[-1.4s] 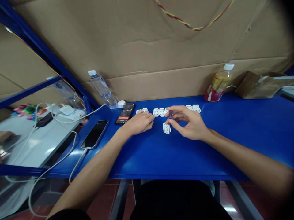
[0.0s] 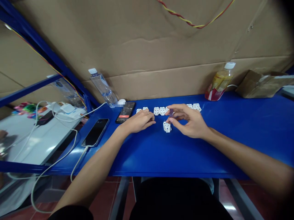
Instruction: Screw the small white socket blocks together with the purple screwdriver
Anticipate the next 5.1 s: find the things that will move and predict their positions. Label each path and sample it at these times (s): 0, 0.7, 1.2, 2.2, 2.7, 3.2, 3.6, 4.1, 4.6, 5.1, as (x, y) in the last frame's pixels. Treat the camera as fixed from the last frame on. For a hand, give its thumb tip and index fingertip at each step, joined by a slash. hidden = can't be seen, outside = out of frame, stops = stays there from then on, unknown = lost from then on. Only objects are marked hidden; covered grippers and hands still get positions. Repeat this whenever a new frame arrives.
purple screwdriver: (171, 113) (171, 113) (171, 113) (172, 112) (177, 108) (175, 109) stops
small white socket block: (167, 126) (167, 126) (167, 126) (168, 126) (150, 108) (150, 111) stops
left hand: (155, 122)/(152, 123) (151, 117)/(152, 118) (153, 119)/(155, 118) (168, 133)/(168, 134) (151, 112)/(151, 113) (150, 113)/(151, 114) (144, 114)/(148, 114) (146, 115)/(148, 116) (146, 117)/(148, 118) (154, 119)/(160, 115)
right hand: (169, 122)/(167, 108) (169, 122)/(167, 108) (170, 122)/(167, 108) (171, 120)/(169, 106) (175, 112)/(176, 99) (173, 115)/(173, 102) (173, 116)/(172, 103) stops

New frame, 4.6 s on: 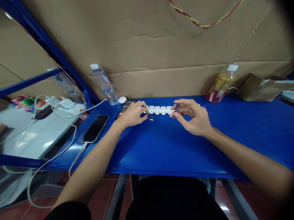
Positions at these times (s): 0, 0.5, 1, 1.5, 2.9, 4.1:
purple screwdriver: (177, 108) (177, 109) (176, 109) (176, 109) (173, 112) (173, 113)
small white socket block: (157, 110) (157, 110) (157, 115) (156, 116) (164, 125) (167, 125)
left hand: (147, 115)/(149, 116) (155, 117)/(161, 114) (155, 120)/(159, 118) (154, 120)/(157, 118) (166, 129)/(168, 127) (168, 130)/(169, 128)
right hand: (175, 116)/(174, 103) (174, 116)/(173, 103) (173, 117)/(173, 104) (174, 116)/(173, 103) (171, 118)/(169, 105) (170, 118)/(169, 106)

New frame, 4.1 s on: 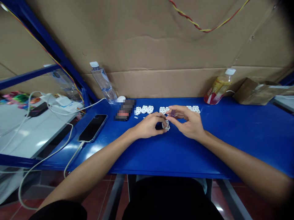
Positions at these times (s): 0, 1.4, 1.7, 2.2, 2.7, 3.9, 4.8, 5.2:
purple screwdriver: (173, 114) (173, 112) (172, 111) (172, 112) (172, 113) (173, 111) (178, 108) (177, 109)
left hand: (167, 130)/(168, 128) (166, 130)/(167, 127) (166, 130)/(167, 127) (166, 129)/(168, 126) (166, 130)/(169, 127) (168, 128)/(168, 127) (161, 118)/(162, 118) (154, 117)/(156, 116)
right hand: (170, 118)/(169, 106) (171, 117)/(168, 105) (171, 117)/(170, 102) (171, 118)/(168, 105) (171, 118)/(169, 106) (172, 117)/(169, 103) (176, 114)/(176, 102) (175, 115)/(175, 103)

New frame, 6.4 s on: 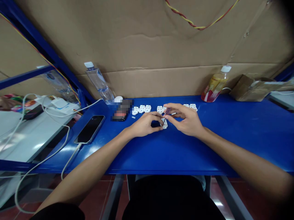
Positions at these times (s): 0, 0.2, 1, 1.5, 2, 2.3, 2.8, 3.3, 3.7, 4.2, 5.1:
purple screwdriver: (167, 112) (167, 114) (169, 111) (166, 113) (167, 111) (167, 114) (167, 110) (169, 110) (168, 112) (167, 113) (174, 108)
left hand: (164, 128)/(165, 127) (164, 128)/(165, 127) (165, 127)/(165, 126) (164, 127)/(165, 126) (164, 126)/(166, 126) (163, 127)/(165, 126) (163, 127)/(165, 126) (164, 127)/(165, 126) (164, 127)/(165, 126) (164, 127)/(165, 126) (154, 117)/(154, 117)
right hand: (166, 117)/(163, 105) (165, 116)/(162, 107) (167, 118)/(162, 106) (166, 118)/(162, 105) (166, 118)/(163, 103) (167, 118)/(162, 105) (167, 116)/(163, 103) (167, 116)/(163, 101) (167, 117)/(163, 102) (167, 118)/(162, 105) (171, 114)/(168, 103)

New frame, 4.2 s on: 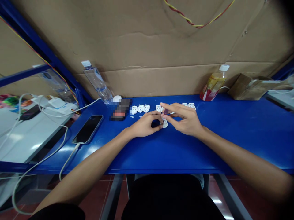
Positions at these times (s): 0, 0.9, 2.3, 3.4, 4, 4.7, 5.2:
purple screwdriver: (165, 112) (172, 108) stops
small white socket block: (164, 123) (164, 122) (164, 122) (165, 122) (153, 107) stops
left hand: (162, 126)/(164, 126) (152, 116)/(153, 117) (152, 116)/(151, 116) (163, 127)/(164, 129) (151, 110)/(151, 111) (149, 112)/(150, 110) (157, 118)/(162, 112)
right hand: (166, 117)/(161, 104) (170, 114)/(167, 102) stops

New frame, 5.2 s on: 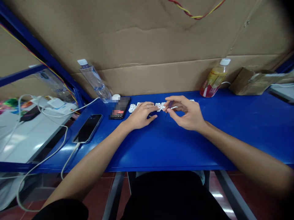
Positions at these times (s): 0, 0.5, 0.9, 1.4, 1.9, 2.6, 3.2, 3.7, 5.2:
small white socket block: (158, 107) (159, 117) (160, 118) (160, 118) (161, 119) stops
left hand: (156, 115)/(161, 110) (161, 120)/(163, 118) (162, 121)/(164, 120) (162, 122)/(164, 120) (162, 123)/(165, 121) stops

